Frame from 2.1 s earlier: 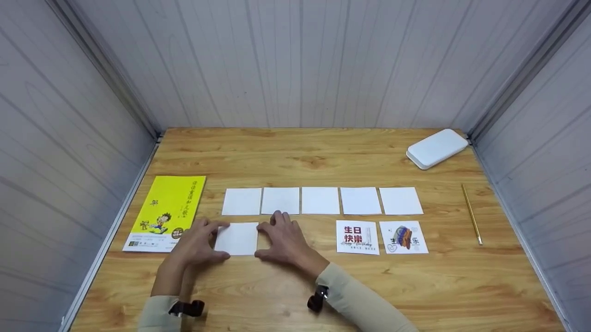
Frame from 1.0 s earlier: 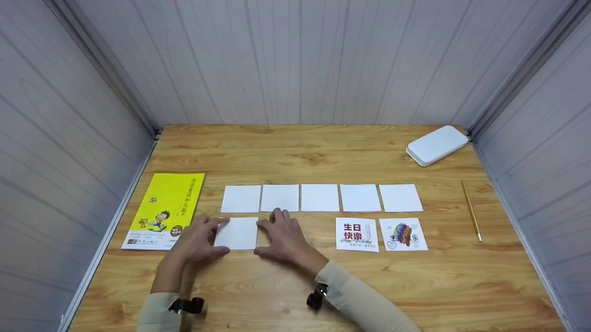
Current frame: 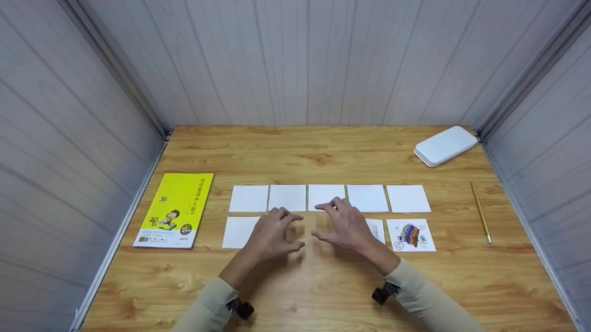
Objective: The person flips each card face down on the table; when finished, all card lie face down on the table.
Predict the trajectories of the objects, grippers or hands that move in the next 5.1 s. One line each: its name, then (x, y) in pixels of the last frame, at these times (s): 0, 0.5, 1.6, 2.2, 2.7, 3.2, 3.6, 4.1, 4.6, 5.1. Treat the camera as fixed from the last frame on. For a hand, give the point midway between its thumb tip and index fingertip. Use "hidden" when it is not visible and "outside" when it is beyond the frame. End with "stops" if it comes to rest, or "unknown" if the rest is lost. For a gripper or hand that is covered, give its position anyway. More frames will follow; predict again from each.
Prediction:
birthday card with red lettering: (367, 233) (367, 233) (364, 234) (362, 236) (362, 237) (362, 234) (363, 234) (359, 228) (357, 226) (361, 225)
left hand: (300, 230) (334, 232) (342, 232) (340, 235) (341, 237) (343, 232) (344, 229) (351, 222) (357, 218) (362, 221)
right hand: (311, 219) (345, 224) (367, 232) (365, 232) (367, 234) (368, 232) (368, 234) (359, 230) (354, 229) (367, 219)

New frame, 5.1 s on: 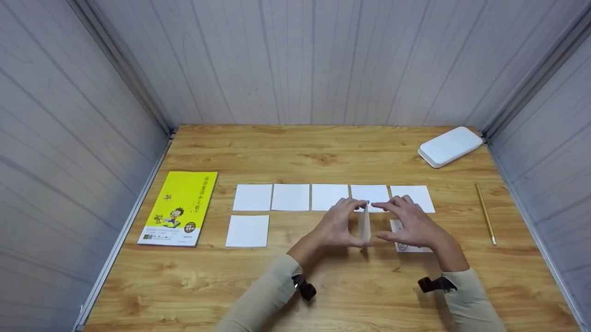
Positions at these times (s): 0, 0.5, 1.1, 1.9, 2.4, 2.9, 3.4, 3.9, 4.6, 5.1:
left hand: (366, 221) (369, 223) (355, 232) (347, 236) (352, 235) (385, 227) (396, 233) stops
right hand: (371, 219) (371, 221) (378, 224) (377, 231) (382, 232) (407, 229) (417, 234) stops

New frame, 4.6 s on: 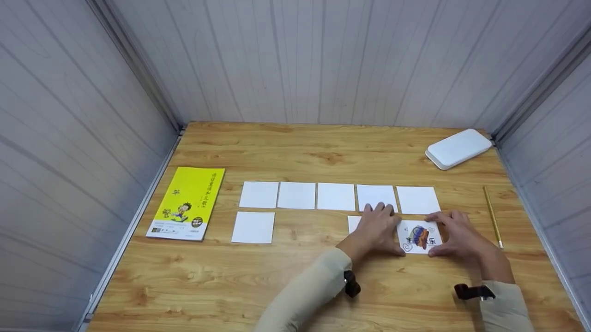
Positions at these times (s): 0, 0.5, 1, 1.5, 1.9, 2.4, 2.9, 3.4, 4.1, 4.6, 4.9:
birthday card with colorful cake picture: (420, 237) (421, 237) (421, 233) (417, 230) (419, 228) (424, 227) (425, 227) (428, 228) (426, 230) (423, 233) (421, 233)
left hand: (398, 237) (400, 234) (409, 228) (417, 225) (419, 227) (421, 228) (417, 231) (412, 232) (405, 231) (402, 231) (400, 230)
right hand: (422, 236) (423, 235) (423, 234) (417, 233) (417, 233) (430, 223) (429, 221) (436, 222) (443, 230) (438, 234) (436, 232)

